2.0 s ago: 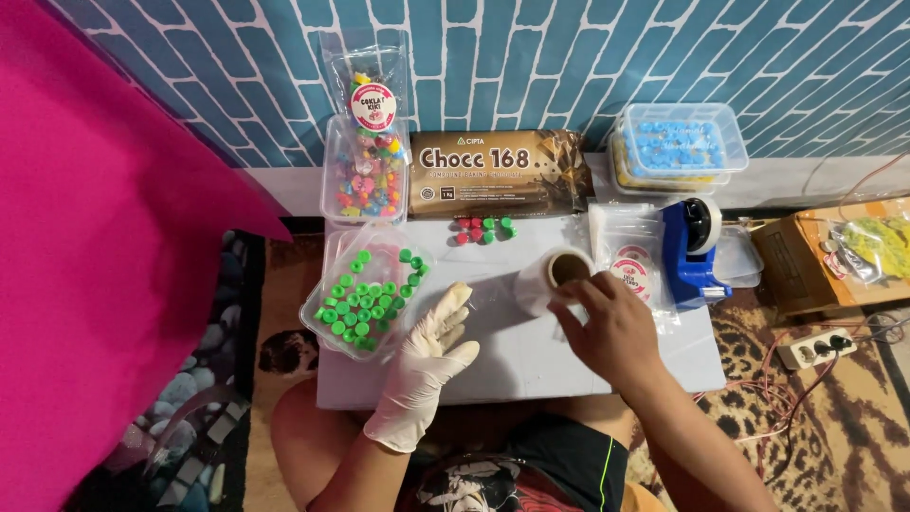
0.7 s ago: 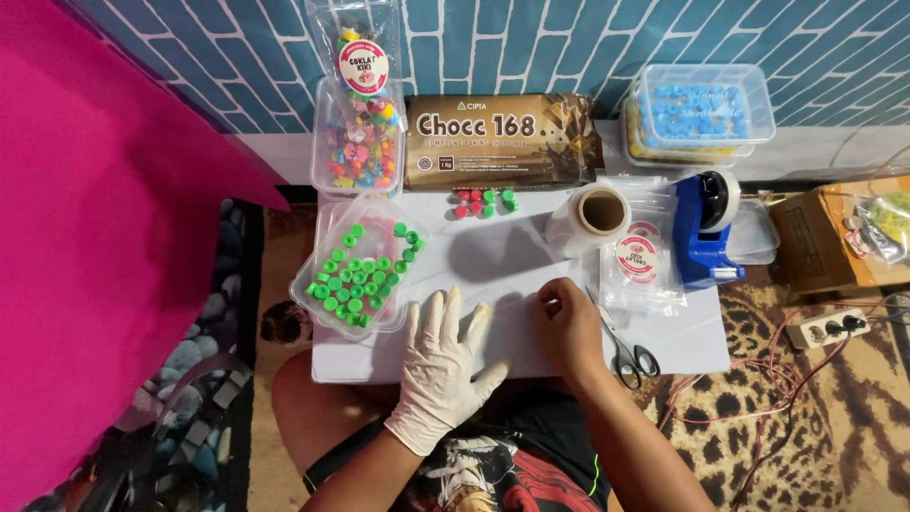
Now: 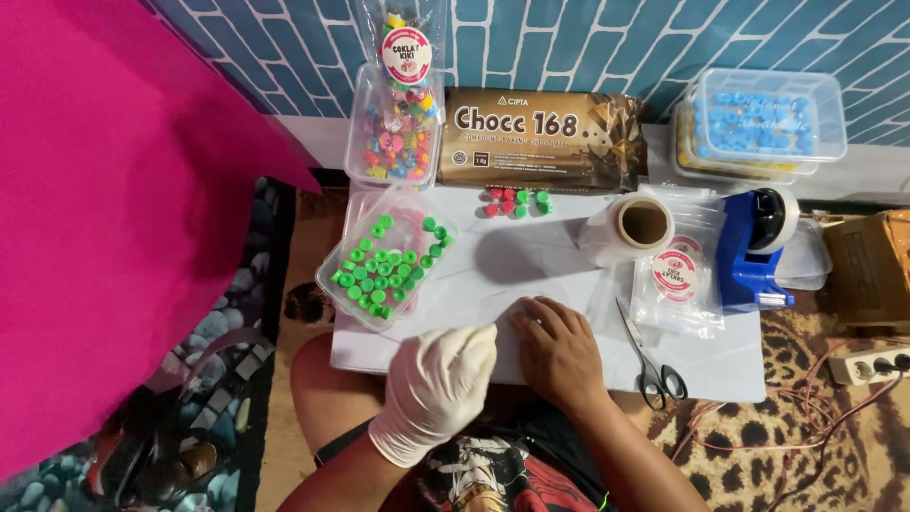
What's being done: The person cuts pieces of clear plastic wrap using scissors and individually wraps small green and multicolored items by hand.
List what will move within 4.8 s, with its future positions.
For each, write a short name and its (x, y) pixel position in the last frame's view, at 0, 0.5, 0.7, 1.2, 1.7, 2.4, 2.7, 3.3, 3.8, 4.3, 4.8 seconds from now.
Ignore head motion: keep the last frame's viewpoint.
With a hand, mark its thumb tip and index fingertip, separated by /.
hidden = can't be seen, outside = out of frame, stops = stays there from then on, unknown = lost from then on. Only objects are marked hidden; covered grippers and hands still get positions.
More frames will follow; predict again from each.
small round green piece: hidden hidden hidden hidden hidden (543, 358) (528, 310) (526, 306) (516, 305) stops
cut piece of clear plastic wrap: (509, 321) (512, 317) (512, 317) (512, 317) (512, 317) (512, 317) (517, 311) (514, 309) (510, 308) (509, 307) (512, 301)
left hand: (484, 338)/(486, 317) (429, 223)/(418, 229) (428, 225)/(419, 230) (410, 226)/(400, 228) (412, 244)/(404, 247) (505, 351)/(510, 341) (509, 349)/(497, 304) (492, 344)/(487, 298) (464, 343)/(473, 301) (487, 293)/(485, 273) (501, 295)/(500, 285)
right hand: (526, 337)/(514, 315) (536, 335)/(535, 321) (536, 335)/(536, 322) (536, 335)/(536, 325) (540, 337)/(539, 331) (534, 363)/(545, 348) (518, 318)/(538, 313) (510, 313)/(537, 312) (516, 319)/(532, 306) (523, 327)/(520, 313) (523, 324)/(521, 310)

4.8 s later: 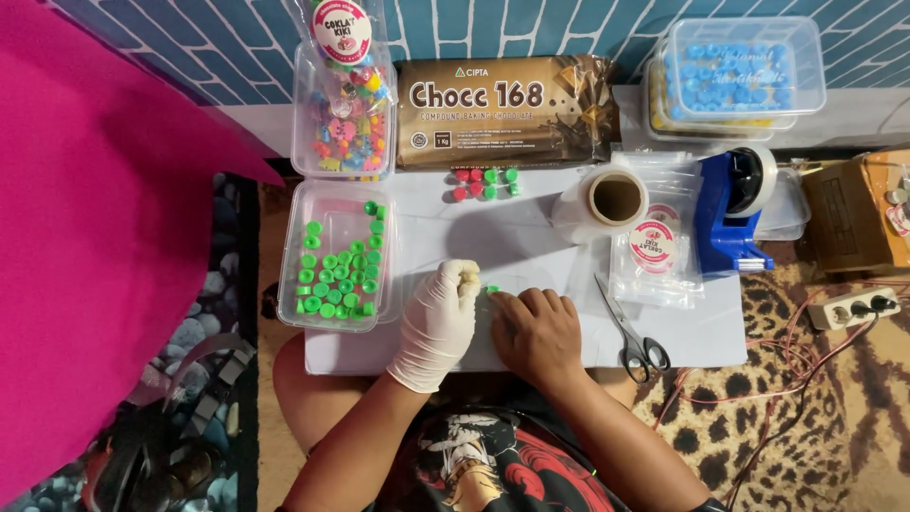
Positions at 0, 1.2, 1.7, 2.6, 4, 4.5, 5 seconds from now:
small round green piece: (492, 290) (494, 295) (492, 296) (501, 294) (503, 293) (495, 305) (481, 311)
cut piece of clear plastic wrap: (486, 289) (496, 287) (492, 290) (501, 289) (506, 290) (500, 302) (489, 306)
left hand: (475, 283)/(473, 274) (471, 288)/(475, 259) (466, 304)/(483, 268) (485, 296)/(480, 272) (463, 298)/(459, 269) (498, 312)/(493, 301) (485, 307)/(476, 293)
right hand: (500, 311)/(496, 298) (517, 294)/(521, 290) (518, 297)/(511, 279) (512, 294)/(521, 279) (510, 295)/(523, 275) (503, 301)/(519, 284) (505, 310)/(505, 297)

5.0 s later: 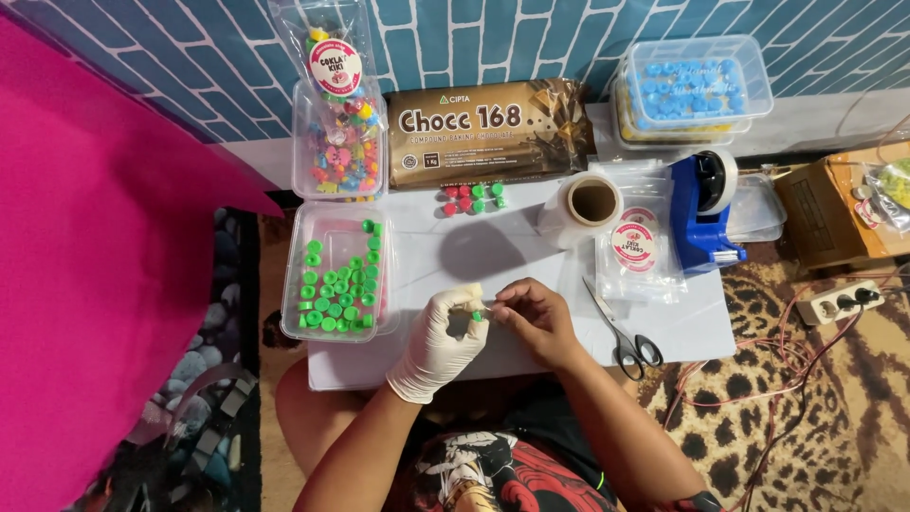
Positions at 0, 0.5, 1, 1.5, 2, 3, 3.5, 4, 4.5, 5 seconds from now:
small round green piece: (478, 314) (478, 311) (479, 306) (489, 304) (485, 308) (484, 312) (496, 307) (495, 311) (497, 321) (494, 330)
cut piece of clear plastic wrap: (485, 309) (478, 308) (482, 306) (489, 304) (488, 308) (486, 310) (496, 307) (495, 311) (497, 321) (494, 330)
left hand: (481, 309)/(471, 295) (477, 304)/(452, 274) (482, 307)/(451, 271) (484, 310)/(473, 278) (488, 309)/(487, 297) (486, 308)/(490, 296) (476, 304)/(476, 310) (498, 317)/(491, 295) (494, 301)/(506, 311) (502, 327)/(505, 310)
right hand: (500, 313)/(500, 300) (494, 317)/(481, 291) (488, 308)/(485, 299) (501, 301)/(498, 301) (497, 303)/(499, 307) (492, 300)/(495, 308) (507, 300)/(508, 303) (496, 317)/(504, 325) (503, 319)/(510, 324) (493, 332)/(500, 340)

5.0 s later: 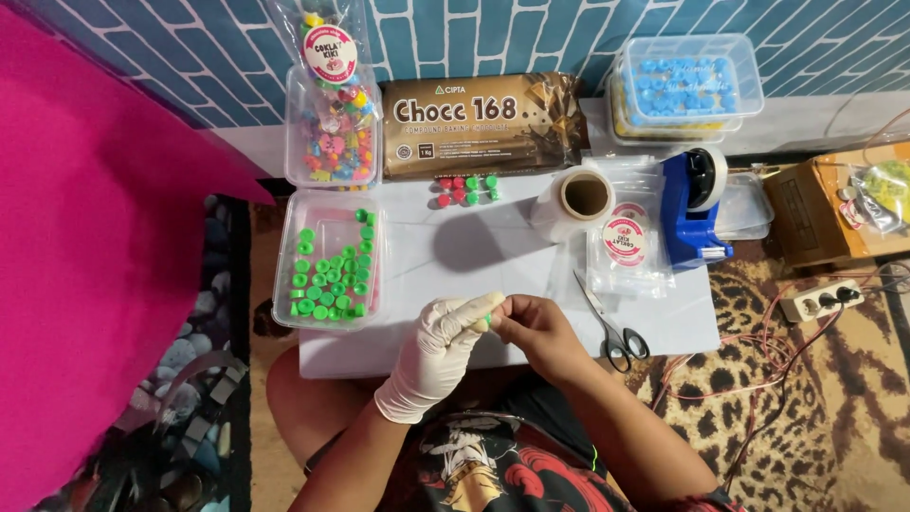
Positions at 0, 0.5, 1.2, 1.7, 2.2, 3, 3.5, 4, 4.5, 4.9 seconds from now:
small round green piece: (488, 319) (473, 309) (469, 312) (471, 317) (480, 328) (479, 332) (462, 320) (472, 327) stops
cut piece of clear plastic wrap: (488, 319) (473, 309) (469, 312) (471, 317) (480, 328) (479, 332) (462, 320) (472, 327) stops
strip of clear tape: hidden hidden hidden hidden hidden hidden hidden (715, 234) (727, 245) (721, 257)
left hand: (496, 315)/(499, 298) (473, 314)/(468, 309) (471, 316)/(469, 298) (467, 322)/(472, 315) (480, 321)/(478, 330) (485, 340)/(484, 336) (462, 317)/(473, 318) (473, 325)/(481, 320) stops
right hand: (487, 321)/(493, 329) (470, 322)/(478, 326) (474, 325)/(474, 323) (475, 330)/(477, 329) (477, 338)/(484, 338) (476, 339)/(492, 331) (537, 315)/(543, 309) (724, 237)/(716, 241) (734, 252)/(727, 254) (728, 261)/(737, 269)

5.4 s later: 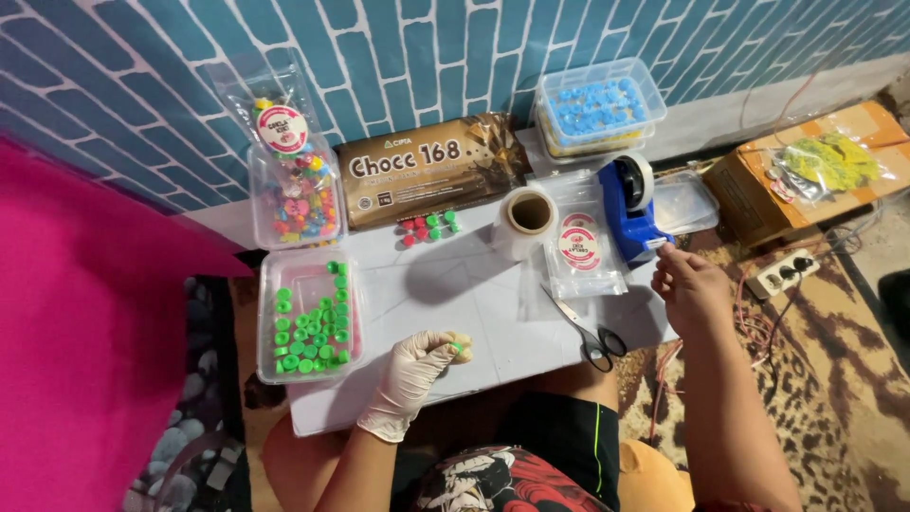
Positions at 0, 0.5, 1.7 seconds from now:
small round green piece: (456, 347) (458, 347) (474, 358)
cut piece of clear plastic wrap: (456, 347) (458, 347) (474, 358)
strip of clear tape: (661, 247) (651, 257) (481, 361)
left hand: (459, 347)/(459, 342) (458, 348)/(461, 341) (466, 358)/(475, 350)
right hand: (663, 244)/(663, 253) (658, 256)/(659, 257) (480, 371)/(505, 358)

